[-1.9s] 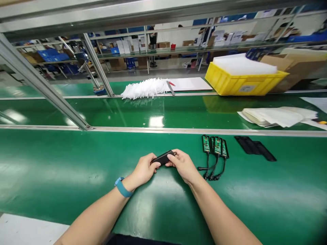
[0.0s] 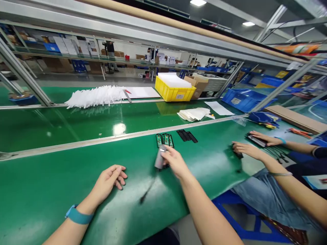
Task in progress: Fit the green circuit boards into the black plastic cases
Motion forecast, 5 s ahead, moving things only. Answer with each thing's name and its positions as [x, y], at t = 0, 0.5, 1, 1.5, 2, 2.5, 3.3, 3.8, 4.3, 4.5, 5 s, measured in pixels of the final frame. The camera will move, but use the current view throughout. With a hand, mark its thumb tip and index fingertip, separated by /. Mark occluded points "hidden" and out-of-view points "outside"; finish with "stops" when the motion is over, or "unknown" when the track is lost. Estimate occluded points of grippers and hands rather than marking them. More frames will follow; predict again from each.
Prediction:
assembled black case with cable: [160, 157] [189, 156] [211, 156] stops
green circuit board in black shell with cable: [163, 140] [163, 140] [163, 140] [165, 138] [137, 152] [124, 164] [119, 161] [119, 161] [114, 158] stops
black plastic case cover: [193, 137] [193, 137] [193, 137] [193, 137] [193, 137] [193, 137] [192, 143] [177, 152] [132, 156] [130, 155] [123, 157]
left hand: [123, 168]/[126, 170] [127, 171]/[128, 172] [129, 171]/[128, 172] [127, 170]/[128, 171] [121, 164]/[128, 160] [125, 167]/[124, 164] [124, 169]/[122, 162] [116, 160]/[117, 163] [113, 162]/[113, 161] stops

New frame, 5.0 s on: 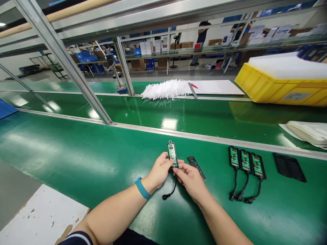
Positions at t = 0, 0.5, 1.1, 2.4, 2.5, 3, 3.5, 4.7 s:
green circuit board in black shell with cable: [173, 154] [171, 156] [173, 157] [174, 155] [176, 157] [183, 165] [184, 166] [188, 168]
black plastic case cover: [196, 167] [196, 167] [195, 164] [181, 166] [182, 167] [187, 169] [189, 170] [192, 171]
left hand: [176, 159]/[175, 158] [176, 158]/[176, 157] [180, 168]/[176, 157] [172, 156]/[174, 155] [173, 160]/[177, 154] [177, 168]/[182, 160] [176, 168]/[181, 161] [179, 172]/[185, 163]
right hand: [173, 167]/[174, 172] [179, 167]/[179, 169] [193, 164]/[197, 165] [188, 163]/[187, 160] [188, 163]/[186, 161] [190, 165]/[186, 162] [192, 171]/[186, 164] [191, 162]/[188, 166]

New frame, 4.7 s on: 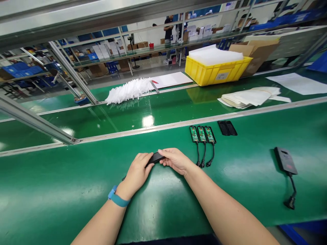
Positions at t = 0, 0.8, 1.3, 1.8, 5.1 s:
green circuit board in black shell with cable: [155, 158] [150, 157] [150, 156] [153, 161] [282, 156]
black plastic case cover: [156, 159] [150, 159] [150, 158] [153, 160] [282, 155]
black plastic case cover: [223, 128] [223, 128] [223, 128] [223, 128] [225, 139]
left hand: [153, 164]/[156, 154] [148, 162]/[149, 162] [147, 161]/[148, 162] [155, 164]/[154, 156] [171, 159]/[171, 147]
right hand: [159, 151]/[158, 156] [157, 158]/[156, 154] [156, 156]/[155, 154] [157, 151]/[158, 151] [222, 148]/[225, 145]

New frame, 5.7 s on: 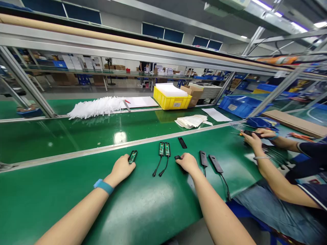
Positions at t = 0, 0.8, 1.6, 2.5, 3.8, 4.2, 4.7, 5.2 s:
green circuit board in black shell with cable: [132, 157] [99, 166] [100, 163] [112, 170] stops
black plastic case cover: [179, 160] [126, 169] [122, 170] [113, 172] [113, 172] [113, 172] [108, 173] [110, 171]
left hand: [132, 162]/[130, 161] [105, 169]/[104, 170] [105, 171]/[106, 167] [110, 176]/[112, 168] [108, 177]/[110, 168] [107, 178]/[110, 168] [110, 177]/[110, 168] [103, 176]/[105, 177]
right hand: [177, 160]/[180, 160] [121, 163]/[125, 158] [124, 161]/[125, 159] [122, 166]/[119, 164] [121, 167]/[118, 166] [123, 162]/[118, 165] [117, 164]/[118, 164] [118, 168]/[118, 164]

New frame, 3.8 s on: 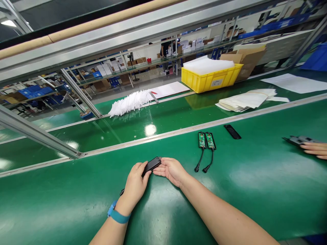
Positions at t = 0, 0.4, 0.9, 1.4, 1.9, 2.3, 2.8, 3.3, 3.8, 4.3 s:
green circuit board in black shell with cable: [152, 165] [152, 165] [150, 166] [150, 164] [150, 165] [153, 166] [154, 168] [154, 168] [153, 168] [182, 161]
black plastic case cover: [153, 167] [154, 167] [151, 168] [151, 166] [151, 167] [152, 165] [154, 168] [154, 167] [152, 167] [182, 160]
left hand: [149, 171]/[149, 162] [149, 171]/[150, 162] [151, 171]/[150, 162] [145, 170]/[146, 171] [147, 170]/[148, 172] [152, 170]/[153, 175] [155, 175]/[155, 169] [156, 170]/[158, 175] [155, 170]/[157, 174] [156, 173]/[158, 173]
right hand: [160, 162]/[156, 160] [161, 157]/[157, 160] [157, 160]/[157, 159] [157, 163]/[157, 159] [157, 163]/[156, 161] [156, 162]/[157, 163] [155, 161]/[159, 166] [153, 167]/[155, 164] [152, 167]/[155, 164] [181, 155]/[179, 150]

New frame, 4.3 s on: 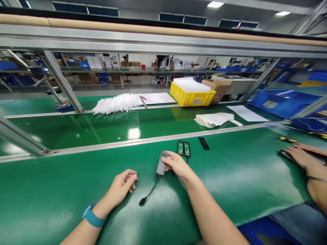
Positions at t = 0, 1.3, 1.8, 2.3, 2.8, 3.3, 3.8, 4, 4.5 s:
green circuit board in black shell with cable: [162, 164] [244, 167] [244, 167] [244, 167] hidden hidden hidden hidden hidden
green circuit board in black shell with cable: [180, 148] [180, 148] [136, 164] [121, 163] [122, 163] [126, 165] [132, 168] stops
black plastic case cover: [162, 163] [244, 166] [244, 166] [244, 166] hidden hidden hidden hidden hidden
black plastic case cover: [204, 143] [207, 161] [207, 164] [183, 159] [148, 163] [142, 171] [133, 170] stops
left hand: [136, 175]/[138, 176] [126, 180]/[124, 169] [133, 171]/[131, 163] [121, 163]/[123, 164] [120, 163]/[124, 165] [122, 164]/[128, 165] [129, 174]/[130, 164] stops
right hand: [162, 159]/[161, 154] [208, 166]/[210, 167] [209, 165]/[211, 165] [181, 158]/[184, 161] [144, 163]/[145, 156] [138, 165]/[140, 159] [139, 164]/[137, 164] stops

